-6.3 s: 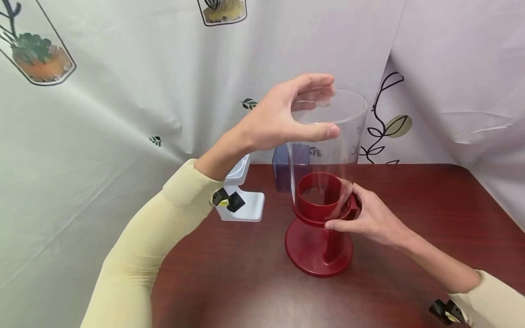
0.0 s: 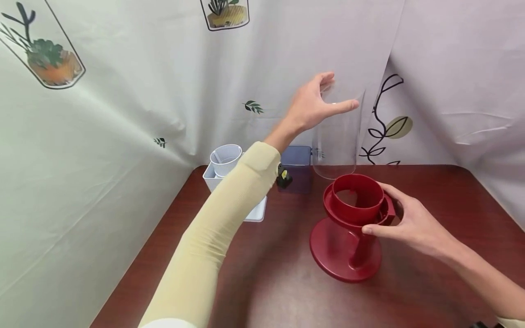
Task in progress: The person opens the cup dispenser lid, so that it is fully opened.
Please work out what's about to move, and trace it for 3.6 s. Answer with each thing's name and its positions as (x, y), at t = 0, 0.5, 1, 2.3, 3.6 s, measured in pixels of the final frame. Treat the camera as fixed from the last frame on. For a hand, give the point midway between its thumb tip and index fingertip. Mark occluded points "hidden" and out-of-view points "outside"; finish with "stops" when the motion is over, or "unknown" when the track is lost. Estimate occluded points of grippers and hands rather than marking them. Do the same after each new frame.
clear plastic cylindrical dispenser lid: (337, 130) (333, 146) (332, 153) (332, 158) (331, 157)
red cup dispenser base: (352, 228) (365, 222) (372, 218) (383, 207) (388, 192)
left hand: (343, 85) (339, 106) (337, 119) (330, 122) (303, 139)
right hand: (366, 205) (383, 201) (390, 198) (405, 186) (410, 172)

